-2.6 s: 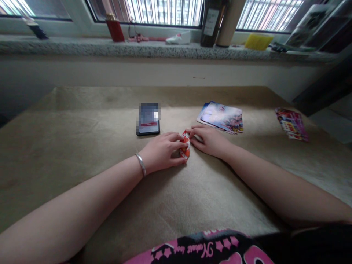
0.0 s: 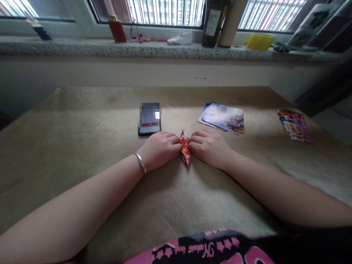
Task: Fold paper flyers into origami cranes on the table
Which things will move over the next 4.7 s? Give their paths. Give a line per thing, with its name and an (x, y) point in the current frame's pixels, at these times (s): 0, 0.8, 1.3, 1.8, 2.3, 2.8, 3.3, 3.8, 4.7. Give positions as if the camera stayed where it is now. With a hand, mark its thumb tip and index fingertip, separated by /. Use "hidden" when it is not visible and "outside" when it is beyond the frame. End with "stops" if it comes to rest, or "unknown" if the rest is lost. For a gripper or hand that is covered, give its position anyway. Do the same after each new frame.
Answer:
left hand: (182, 150)/(180, 148) (184, 146)/(179, 146) (182, 145)/(180, 145) (180, 146)/(179, 145) (181, 145)/(180, 146) (182, 141)/(180, 145) (182, 141)/(177, 143) stops
right hand: (189, 148)/(190, 149) (190, 146)/(188, 146) (189, 145)/(188, 146) (188, 146)/(187, 146) (188, 146)/(187, 145) (186, 143)/(187, 145) (186, 140)/(190, 143) (187, 140)/(190, 142) (186, 143)/(187, 143)

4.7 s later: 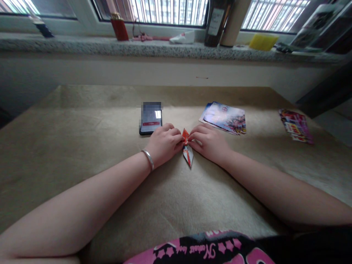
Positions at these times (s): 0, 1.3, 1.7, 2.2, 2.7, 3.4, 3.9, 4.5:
left hand: (186, 142)/(182, 143) (172, 149)/(187, 148) (176, 148)/(187, 147) (185, 145)/(183, 145) (184, 145)/(184, 144) (185, 148)/(185, 144) (184, 144)/(184, 138) (183, 140)/(184, 138)
right hand: (188, 143)/(189, 143) (195, 149)/(190, 150) (192, 147)/(190, 148) (191, 146)/(190, 144) (190, 149)/(190, 146) (190, 147)/(191, 147) (192, 144)/(191, 147) (192, 144)/(192, 143)

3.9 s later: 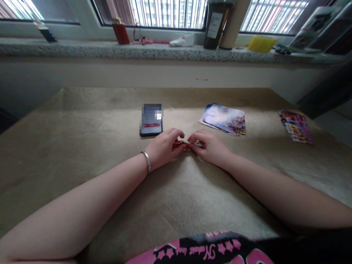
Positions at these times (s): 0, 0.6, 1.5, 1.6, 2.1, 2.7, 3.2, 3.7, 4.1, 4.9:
red and white folded paper crane: (186, 145) (186, 144) (189, 156) (189, 156) (191, 149) (189, 149) (189, 149) (188, 149) (189, 147) (189, 141)
left hand: (184, 145)/(184, 140) (183, 142)/(184, 139) (182, 159)/(187, 160) (181, 158)/(187, 159) (182, 150)/(186, 150) (180, 148)/(187, 147) (183, 150)/(187, 148) (184, 148)/(186, 149) (183, 149)/(186, 149) (184, 149)/(184, 148)
right hand: (192, 146)/(191, 148) (192, 145)/(192, 145) (193, 157)/(193, 157) (193, 154)/(193, 156) (197, 145)/(190, 150) (193, 146)/(189, 146) (192, 149)/(189, 147) (192, 149)/(192, 148) (193, 147)/(192, 148) (193, 146)/(191, 149)

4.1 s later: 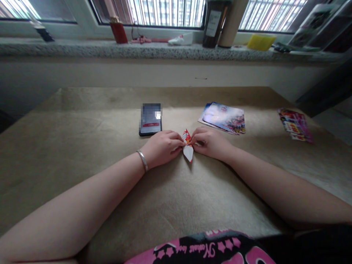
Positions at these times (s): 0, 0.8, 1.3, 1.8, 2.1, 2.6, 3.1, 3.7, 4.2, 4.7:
red and white folded paper crane: (188, 146) (187, 139) stops
right hand: (192, 145)/(191, 147) (192, 145)/(190, 147) (189, 147)/(188, 149) (190, 143)/(190, 142) (188, 142)/(190, 141) (187, 142)/(188, 136) (187, 142)/(188, 141) (187, 144)/(186, 143) (188, 145)/(186, 142) (187, 145)/(188, 140)

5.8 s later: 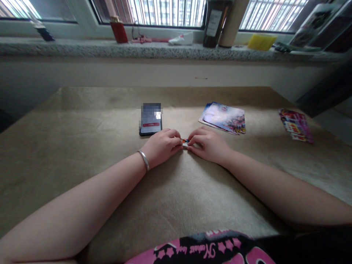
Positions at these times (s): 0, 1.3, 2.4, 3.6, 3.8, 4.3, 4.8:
right hand: (189, 147)/(189, 148) (187, 145)/(187, 142) (187, 145)/(190, 148) (191, 141)/(191, 142) (190, 141)/(190, 143) (189, 144)/(191, 146) (190, 147)/(190, 148)

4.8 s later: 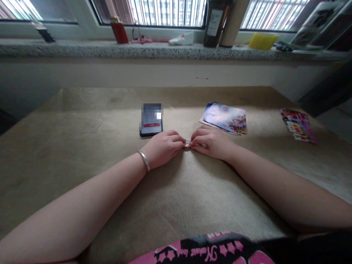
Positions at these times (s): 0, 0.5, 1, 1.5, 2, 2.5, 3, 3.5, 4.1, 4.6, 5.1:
red and white folded paper crane: (188, 144) (187, 145) (186, 145) (186, 143) (187, 141) (186, 138) (184, 136) (184, 135) (185, 140) (183, 136) (183, 141)
left hand: (184, 147)/(185, 148) (180, 148)/(186, 149) (183, 153)/(186, 146) (183, 144)/(183, 144) (184, 138)/(182, 142) (190, 144)/(185, 137) (183, 142)/(185, 140) (185, 144)/(187, 144) (185, 147)/(187, 148) (184, 142)/(185, 144) (187, 139)/(184, 143)
right hand: (191, 148)/(191, 148) (192, 148)/(192, 148) (194, 143)/(195, 145) (191, 146)/(191, 146) (192, 142)/(191, 145) (190, 139)/(191, 143) (187, 142)/(190, 144) (188, 143)/(192, 146) (191, 147)/(192, 149) (187, 148)/(190, 149) (188, 150)/(190, 152)

